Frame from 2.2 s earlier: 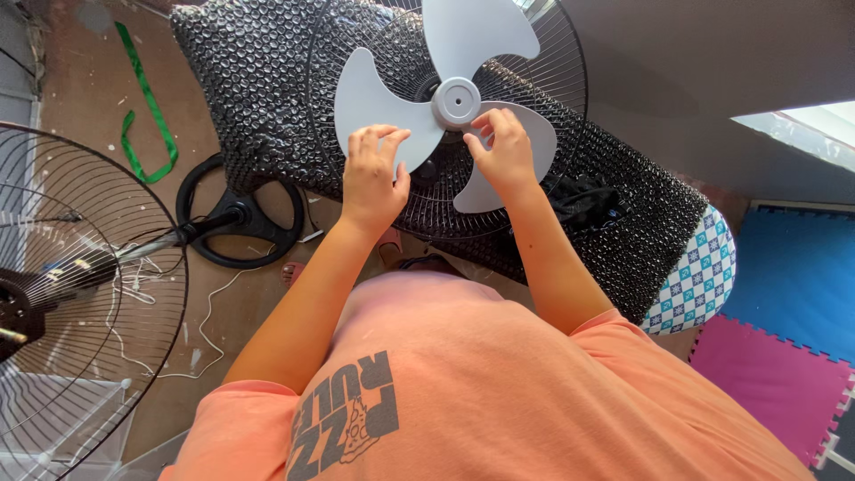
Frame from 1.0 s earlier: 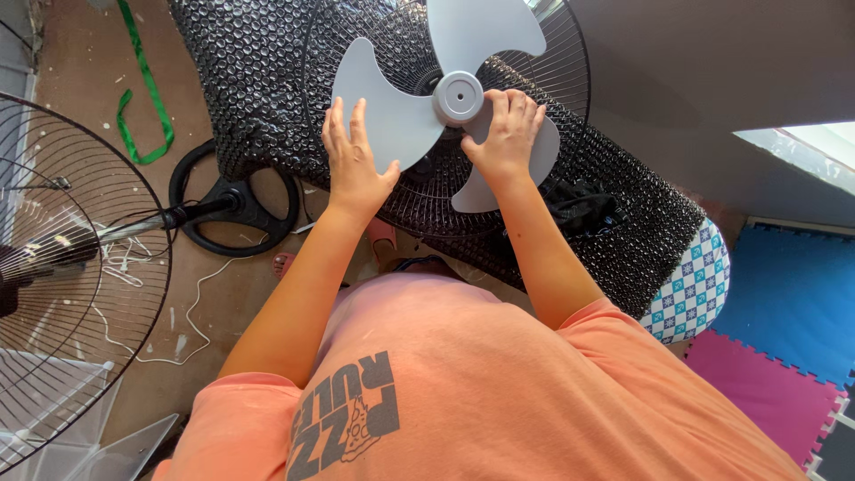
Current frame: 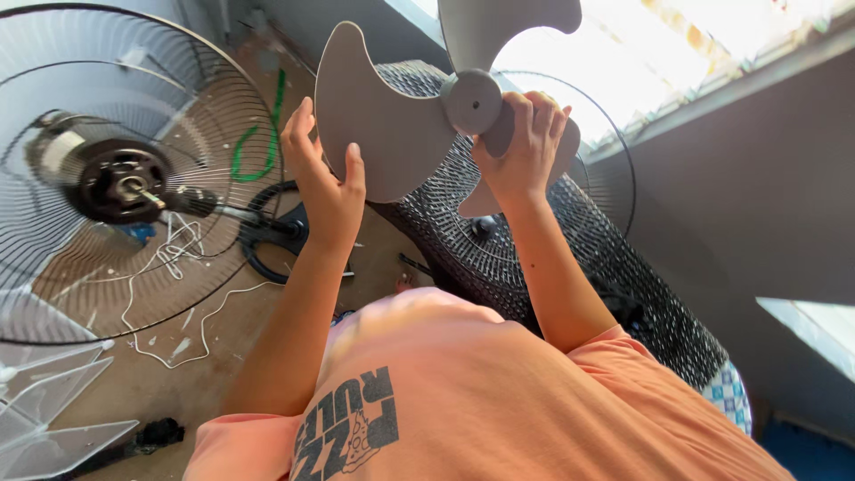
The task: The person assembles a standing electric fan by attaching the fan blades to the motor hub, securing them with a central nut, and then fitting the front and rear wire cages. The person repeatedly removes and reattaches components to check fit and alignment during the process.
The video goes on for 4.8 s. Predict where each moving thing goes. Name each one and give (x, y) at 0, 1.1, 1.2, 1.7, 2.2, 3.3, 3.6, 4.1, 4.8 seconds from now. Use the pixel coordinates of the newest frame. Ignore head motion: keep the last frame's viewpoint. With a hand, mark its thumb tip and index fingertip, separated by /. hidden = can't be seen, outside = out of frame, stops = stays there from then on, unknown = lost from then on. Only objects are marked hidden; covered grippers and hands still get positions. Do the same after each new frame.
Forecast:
grey three-blade fan propeller: (472, 103) (184, 154) (177, 160) (160, 167) (160, 153) (181, 158) (182, 156) (175, 155) (150, 151)
left hand: (354, 147)/(306, 98) (226, 185)/(137, 144) (219, 188)/(134, 148) (214, 193)/(146, 157) (190, 196)/(123, 141) (99, 158)/outside (108, 165)/outside (115, 156)/outside (224, 140)/(160, 73)
right hand: (480, 137)/(504, 97) (247, 157)/(217, 115) (239, 161)/(209, 121) (214, 190)/(181, 128) (223, 176)/(216, 113) (220, 180)/(220, 121) (217, 178)/(224, 120) (223, 178)/(221, 122) (261, 156)/(258, 108)

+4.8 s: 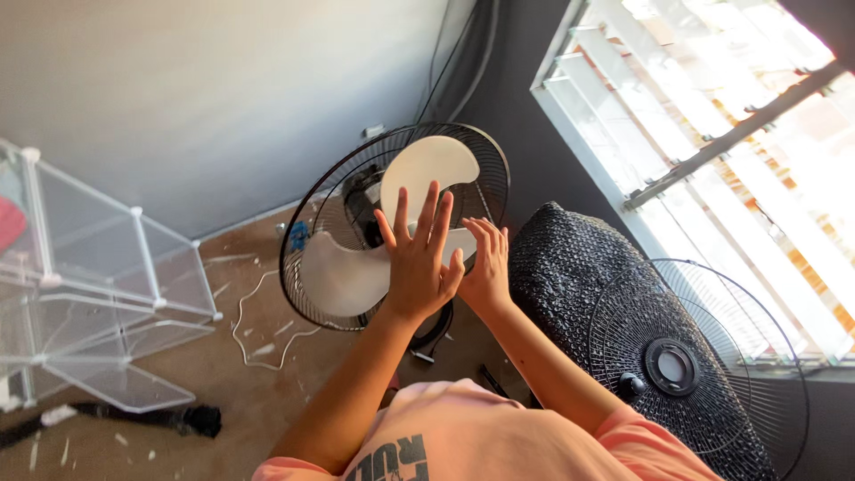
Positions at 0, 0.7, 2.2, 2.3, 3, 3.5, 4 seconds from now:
grey three-blade fan propeller: (425, 247) (499, 280) (499, 280) (499, 280) (505, 280) stops
black blade nut: (629, 386) (629, 386) (634, 307) (612, 303) (491, 278) (490, 268) (487, 272)
left hand: (462, 249)/(447, 195) (603, 334)/(635, 296) (567, 325)/(598, 292) (542, 323)/(574, 286) (461, 301)/(477, 253) (472, 302)/(489, 252) (472, 295)/(488, 248)
right hand: (449, 256)/(467, 222) (648, 350)/(670, 335) (621, 312)/(640, 300) (600, 309)/(618, 295) (487, 286)/(500, 276) stops

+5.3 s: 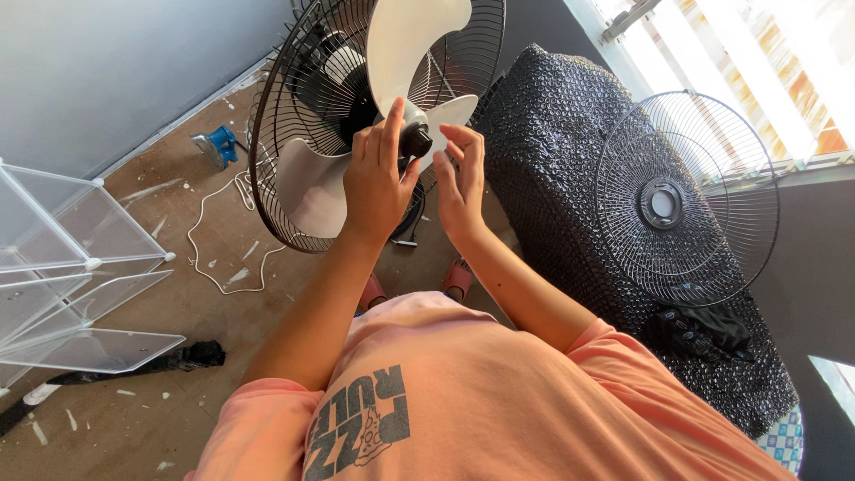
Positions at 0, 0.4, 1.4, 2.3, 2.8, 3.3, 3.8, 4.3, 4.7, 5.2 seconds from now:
grey three-blade fan propeller: (407, 127) (411, 125) (416, 121) (422, 119) (419, 123) (399, 157) stops
black blade nut: (415, 139) (419, 136) (420, 134) (425, 132) (420, 134) (352, 97) stops
left hand: (417, 162)/(396, 99) (419, 161)/(398, 99) (425, 161)/(403, 99) (423, 163)/(405, 98) (429, 162)/(404, 100) (463, 172)/(456, 109) (554, 202)/(578, 144) (585, 218)/(612, 168) (548, 193)/(551, 137) (527, 182)/(538, 132)
right hand: (436, 156)/(441, 128) (441, 147)/(440, 128) (426, 149)/(438, 131) (420, 145)/(436, 132) (424, 143)/(434, 132) (476, 143)/(475, 139) (594, 172)/(591, 170) (716, 236)/(722, 232) (756, 261)/(779, 253) (748, 259)/(758, 245)

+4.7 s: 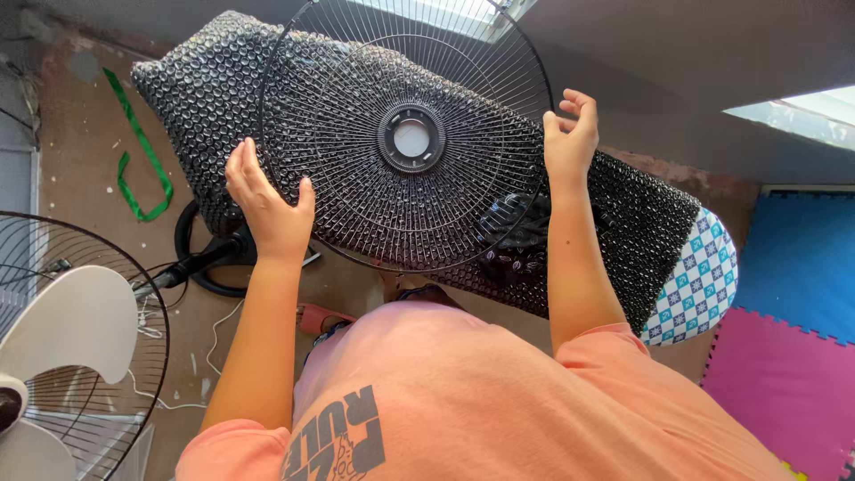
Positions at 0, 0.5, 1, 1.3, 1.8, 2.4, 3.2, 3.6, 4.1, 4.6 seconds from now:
front wire fan cage with logo cap: (412, 139) (410, 139) (357, 153) (316, 165) (258, 223) (171, 262) (114, 246) (91, 277) (92, 287) (75, 298)
left hand: (307, 182)/(248, 137) (279, 185)/(233, 138) (233, 217)/(200, 199) (207, 254)/(203, 238) (172, 315)/(163, 303) (85, 374)/(87, 365) (117, 366)/(110, 359) (155, 362)/(121, 377) (148, 376)/(108, 390) (135, 390)/(90, 412)
right hand: (549, 114)/(565, 93) (548, 112)/(550, 93) (493, 56)/(496, 25) (433, 25)/outside (330, 29)/(317, 24) (236, 68)/(245, 73) (170, 145)/(110, 25) (145, 166)/(63, 49) (152, 179)/(65, 58) (145, 183)/(52, 53)

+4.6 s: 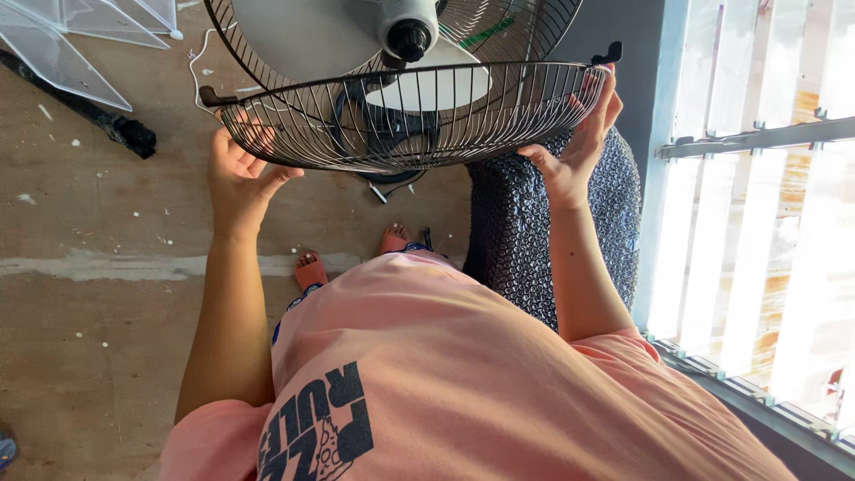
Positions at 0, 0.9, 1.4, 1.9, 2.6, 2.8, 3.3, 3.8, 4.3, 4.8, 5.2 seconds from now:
front wire fan cage with logo cap: (414, 134) (413, 132) (413, 81) (415, 54) (414, 44) (419, 47) (427, 48) (431, 54) (434, 64) (444, 58) (443, 62)
left hand: (299, 170)/(251, 121) (298, 171)/(250, 128) (285, 109)/(238, 78) (277, 70)/(237, 56) (280, 68)/(216, 23) (290, 76)/(225, 34) (294, 77)/(237, 53) (315, 67)/outside (471, 31)/outside (487, 19)/outside (486, 22)/outside
right hand: (519, 159)/(612, 75) (523, 153)/(613, 67) (529, 86)/outside (530, 45)/outside (533, 30)/outside (535, 36)/outside (537, 37)/outside (543, 37)/outside (543, 43)/outside outside outside

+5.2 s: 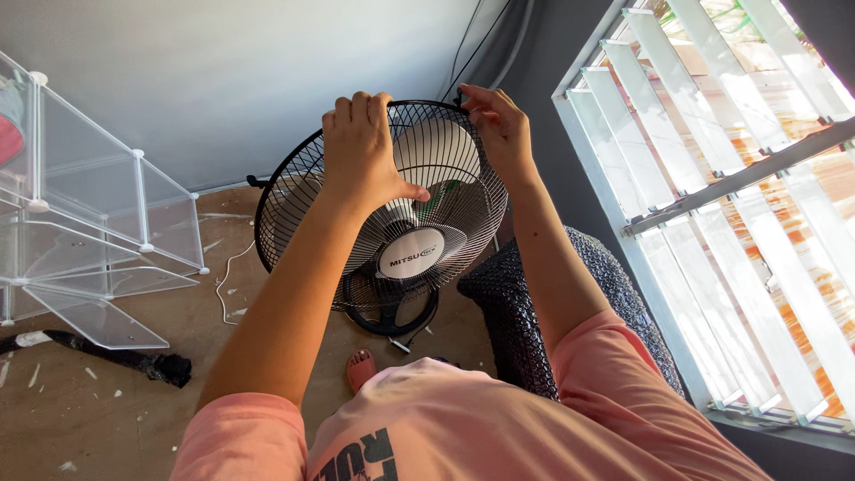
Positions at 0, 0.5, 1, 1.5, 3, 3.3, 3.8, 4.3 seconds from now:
front wire fan cage with logo cap: (406, 228) (405, 229) (403, 234) (395, 235) (345, 257) (348, 256) (353, 256) (372, 243)
left hand: (427, 198)/(384, 104) (429, 198)/(387, 103) (426, 192)/(385, 103) (368, 215)/(259, 146) (322, 271)/(213, 204) (320, 262)/(216, 206) (321, 259)/(220, 208) (323, 256)/(222, 199)
right hand: (476, 116)/(460, 89) (479, 115)/(452, 100) (407, 241)/(424, 138) (405, 241)/(418, 136) (270, 228)/(244, 178) (273, 228)/(245, 179) (270, 237)/(239, 174) (398, 245)/(414, 191)

